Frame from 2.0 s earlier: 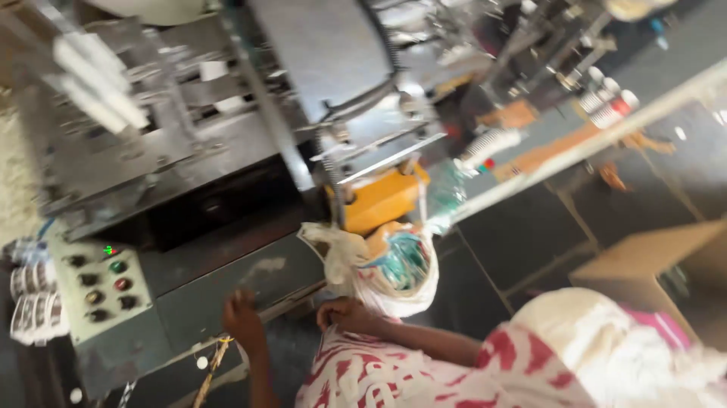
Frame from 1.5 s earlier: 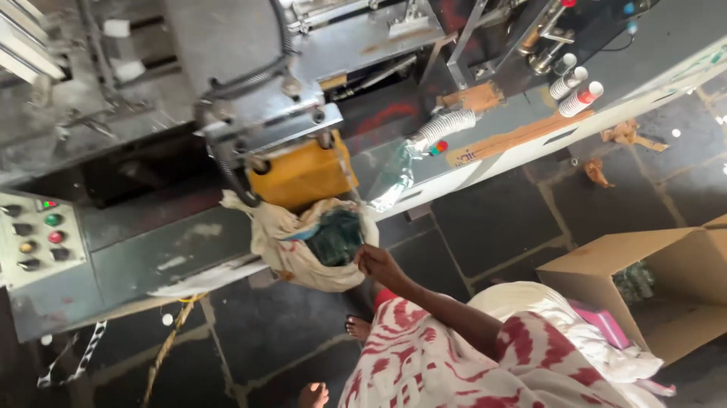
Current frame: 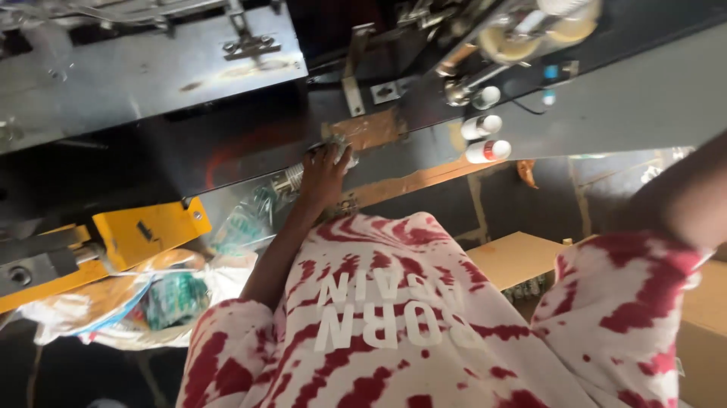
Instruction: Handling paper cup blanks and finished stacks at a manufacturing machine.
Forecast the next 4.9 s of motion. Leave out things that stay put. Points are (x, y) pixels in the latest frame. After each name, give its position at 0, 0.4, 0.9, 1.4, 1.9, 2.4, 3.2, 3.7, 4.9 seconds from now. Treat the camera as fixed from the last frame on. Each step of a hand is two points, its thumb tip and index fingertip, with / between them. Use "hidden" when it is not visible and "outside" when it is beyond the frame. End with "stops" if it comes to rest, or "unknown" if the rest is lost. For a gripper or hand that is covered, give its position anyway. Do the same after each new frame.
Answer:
long stack of paper cups: (311, 169) (300, 171) (266, 171) (256, 179) (250, 178) (245, 174) (249, 174) (249, 172) (252, 178)
short stack of paper cups: hidden hidden hidden hidden hidden (371, 150) (359, 158) stops
clear plastic sleeve with green print: (245, 218) (245, 218) (245, 218) (245, 218) (245, 218) (245, 218) (245, 218) (245, 218) (194, 202)
left hand: (342, 170)/(348, 148) (326, 182)/(323, 155) (255, 201)/(246, 166) (227, 199)/(230, 170) (299, 181)/(305, 158) (301, 179)/(300, 159) (300, 180)/(298, 160) (299, 180)/(298, 161) (246, 214)/(227, 171)

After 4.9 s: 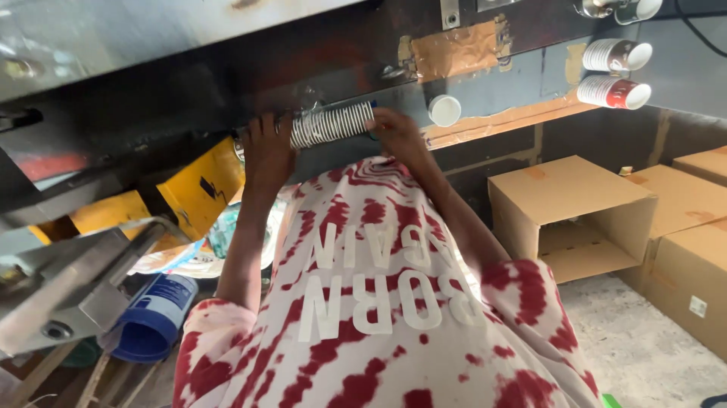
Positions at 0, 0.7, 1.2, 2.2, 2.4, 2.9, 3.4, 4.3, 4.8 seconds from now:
long stack of paper cups: (311, 128) (416, 155) (460, 202) (407, 216) (442, 197) (505, 280) (457, 249) (424, 234) (435, 223)
clear plastic sleeve with green print: (248, 153) (423, 147) (475, 179) (434, 212) (446, 201) (506, 289) (457, 258) (425, 239) (436, 230)
left hand: (301, 161)/(279, 111) (423, 153)/(428, 147) (474, 220)/(466, 188) (436, 217)/(427, 210) (425, 212)/(420, 202) (433, 242)/(448, 236) (438, 243)/(432, 233) (424, 232)/(420, 225) (435, 242)/(428, 241)
right hand: (379, 122)/(379, 117) (400, 204)/(390, 181) (502, 223)/(503, 219) (457, 201)/(451, 190) (450, 209)/(459, 209) (464, 222)/(458, 219) (458, 227)/(444, 232) (442, 237)/(448, 224) (442, 236)/(456, 234)

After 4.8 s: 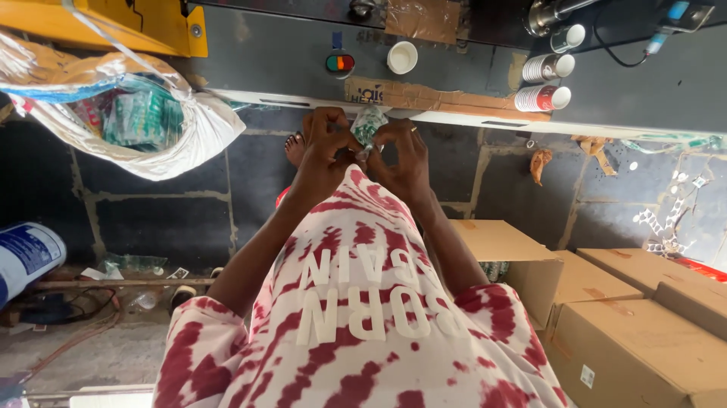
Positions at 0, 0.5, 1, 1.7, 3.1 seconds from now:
long stack of paper cups: (368, 127) (358, 157) (388, 168) (560, 305) hidden
short stack of paper cups: (402, 57) (402, 57) (402, 57) (402, 57) (358, 129)
clear plastic sleeve with green print: (368, 129) (358, 154) (388, 166) (564, 288) hidden
left hand: (363, 158)/(356, 149) (363, 168)/(365, 164) (387, 146)/(398, 140) (473, 138)/(486, 111) (357, 142)/(353, 114)
right hand: (372, 146)/(387, 137) (365, 160)/(368, 144) (402, 143)/(407, 152) (531, 270)/(560, 273) outside

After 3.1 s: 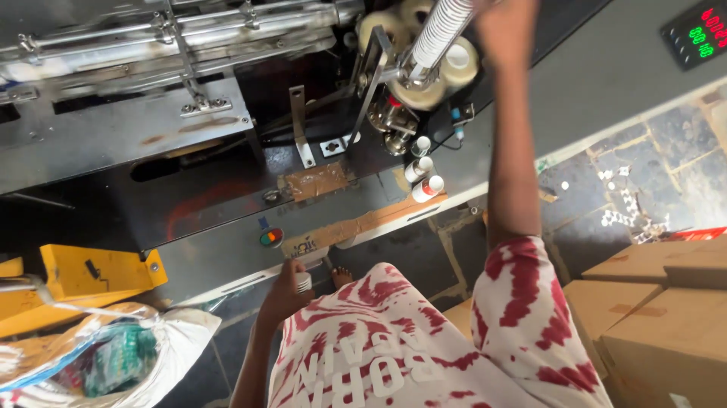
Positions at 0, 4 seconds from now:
short stack of paper cups: (301, 281) (282, 279)
long stack of paper cups: (441, 28) (403, 58)
left hand: (307, 291)/(296, 271) (308, 289)/(268, 256)
right hand: outside/(502, 4) (385, 115)/(388, 92)

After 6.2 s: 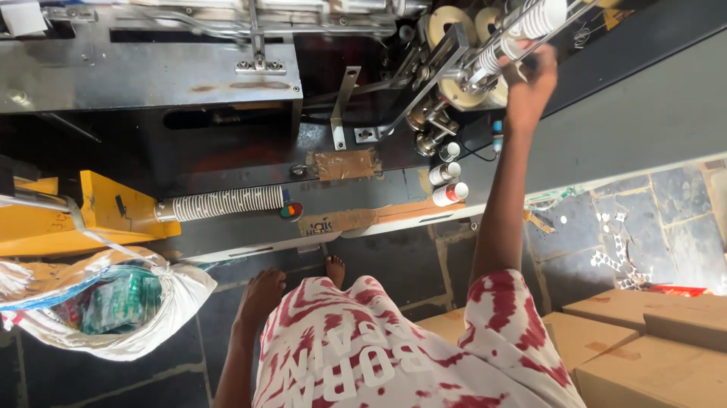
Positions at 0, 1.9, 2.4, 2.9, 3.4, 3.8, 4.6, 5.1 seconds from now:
clear plastic sleeve with green print: hidden hidden (121, 295) (84, 345) (168, 358) (257, 270) (249, 310) (294, 275)
left hand: (282, 283)/(282, 278) (154, 305)/(142, 297) (137, 305)/(134, 305) (13, 389)/(11, 379) (154, 339)/(154, 328) (164, 333)/(170, 322) (234, 326)/(229, 305) (192, 320)/(194, 317)

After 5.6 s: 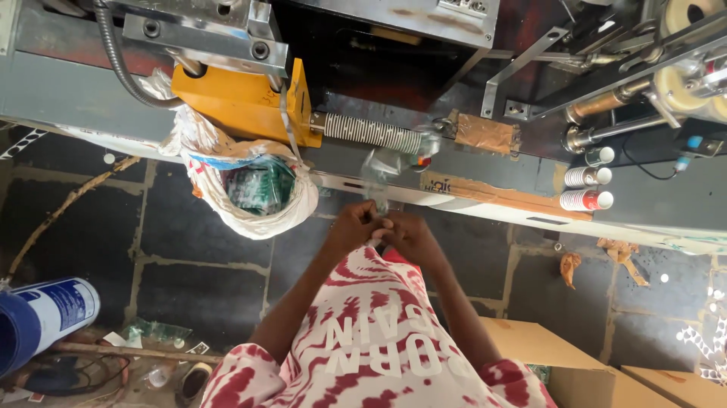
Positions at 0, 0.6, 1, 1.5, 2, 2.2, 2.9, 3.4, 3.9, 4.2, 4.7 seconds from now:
long stack of paper cups: (370, 133) (370, 133) (370, 133) (370, 133) (370, 133) (370, 133) (364, 139) (399, 227) (391, 228) (382, 249) (405, 227)
clear plastic sleeve with green print: (383, 176) (364, 199) (389, 212) (387, 255) (404, 296) (408, 284) (340, 174) (391, 170) (383, 183) (356, 215) (371, 205)
left hand: (372, 213)/(364, 211) (382, 228)/(372, 219) (372, 218)/(386, 214) (392, 234)/(392, 233) (391, 325)/(383, 318) (387, 306)/(375, 293) (322, 121)/(319, 111) (378, 176)/(391, 154) (377, 204)/(390, 190) (366, 252)/(384, 230) (410, 224)/(417, 217)
right hand: (393, 225)/(393, 221) (387, 240)/(388, 225) (402, 214)/(407, 202) (403, 260)/(410, 248) (435, 324)/(440, 318) (450, 326)/(476, 314) (382, 171)/(397, 143) (400, 193)/(403, 176) (394, 205)/(388, 199) (384, 269)/(389, 234) (398, 236)/(396, 217)

